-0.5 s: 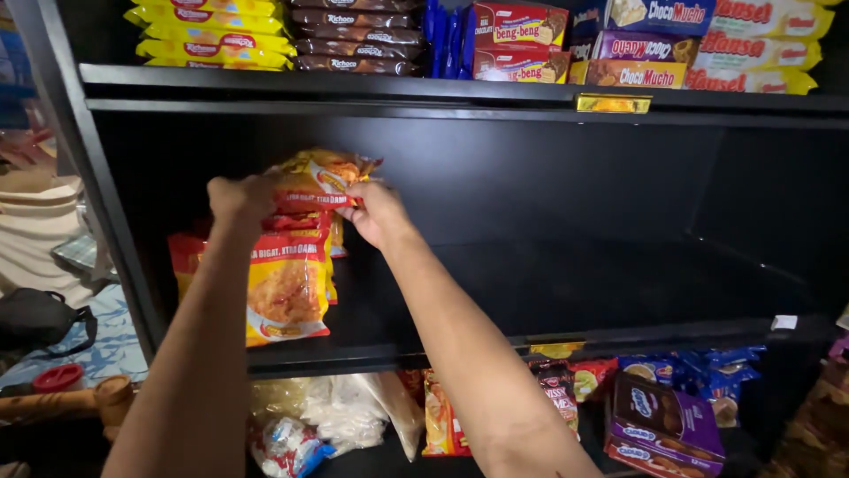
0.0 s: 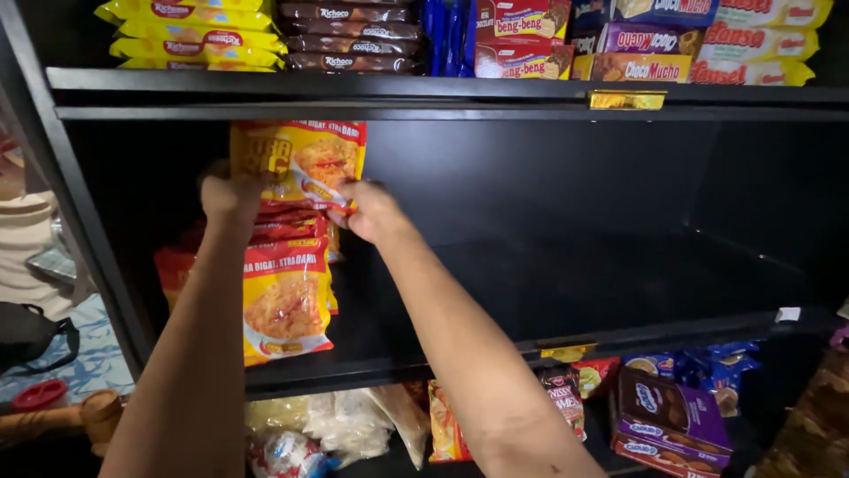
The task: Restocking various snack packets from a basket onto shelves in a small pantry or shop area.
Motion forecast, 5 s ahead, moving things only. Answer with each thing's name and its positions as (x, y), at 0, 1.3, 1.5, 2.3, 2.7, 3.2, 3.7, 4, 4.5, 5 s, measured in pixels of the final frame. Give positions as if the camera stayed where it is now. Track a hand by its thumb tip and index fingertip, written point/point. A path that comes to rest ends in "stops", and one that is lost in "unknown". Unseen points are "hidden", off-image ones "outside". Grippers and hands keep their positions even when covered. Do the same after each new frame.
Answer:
yellow and red Xtra Big noodle packet: (300, 162) (288, 161) (278, 157) (273, 168) (280, 171) (276, 172) (276, 172) (276, 172) hidden hidden
left hand: (263, 174)/(247, 170) (276, 185)/(259, 170) (276, 188)/(260, 173) (298, 206)/(283, 191) (304, 204)/(264, 183) (342, 197)/(327, 185) (430, 238)/(422, 223) (470, 243)/(466, 230) (554, 303)/(550, 286) (716, 471)/(708, 455)
right hand: (342, 183)/(342, 176) (315, 191)/(309, 176) (309, 196)/(299, 176) (322, 201)/(311, 181) (340, 210)/(340, 200) (376, 212)/(379, 205) (456, 231)/(458, 226) (506, 240)/(512, 227) (600, 299)/(612, 283) outside

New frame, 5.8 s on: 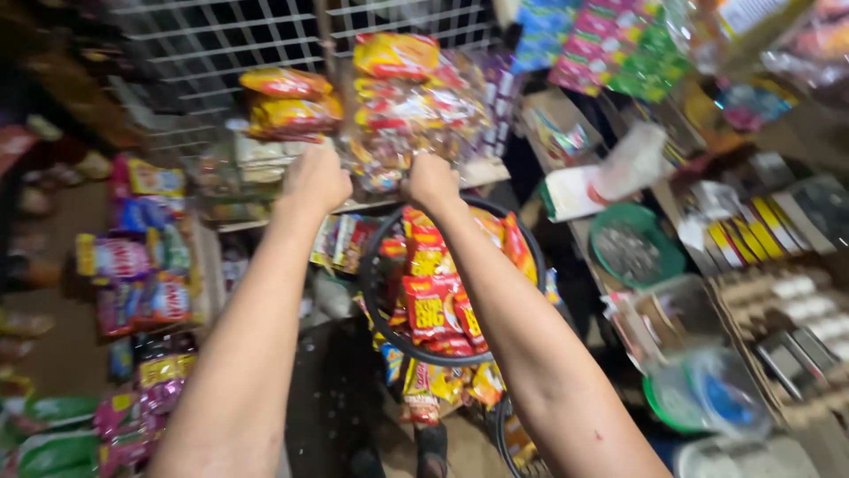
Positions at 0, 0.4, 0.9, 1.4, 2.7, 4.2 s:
yellow and red Xtra Big noodle packet: hidden (466, 210) (466, 206) (405, 158) outside hidden
left hand: (343, 171)/(329, 169) (430, 223)/(426, 220) (457, 221)/(456, 212) (392, 144)/(393, 152) outside unknown
right hand: (410, 181)/(417, 175) (484, 234)/(491, 224) (512, 225)/(517, 222) (392, 187)/(397, 168) outside unknown

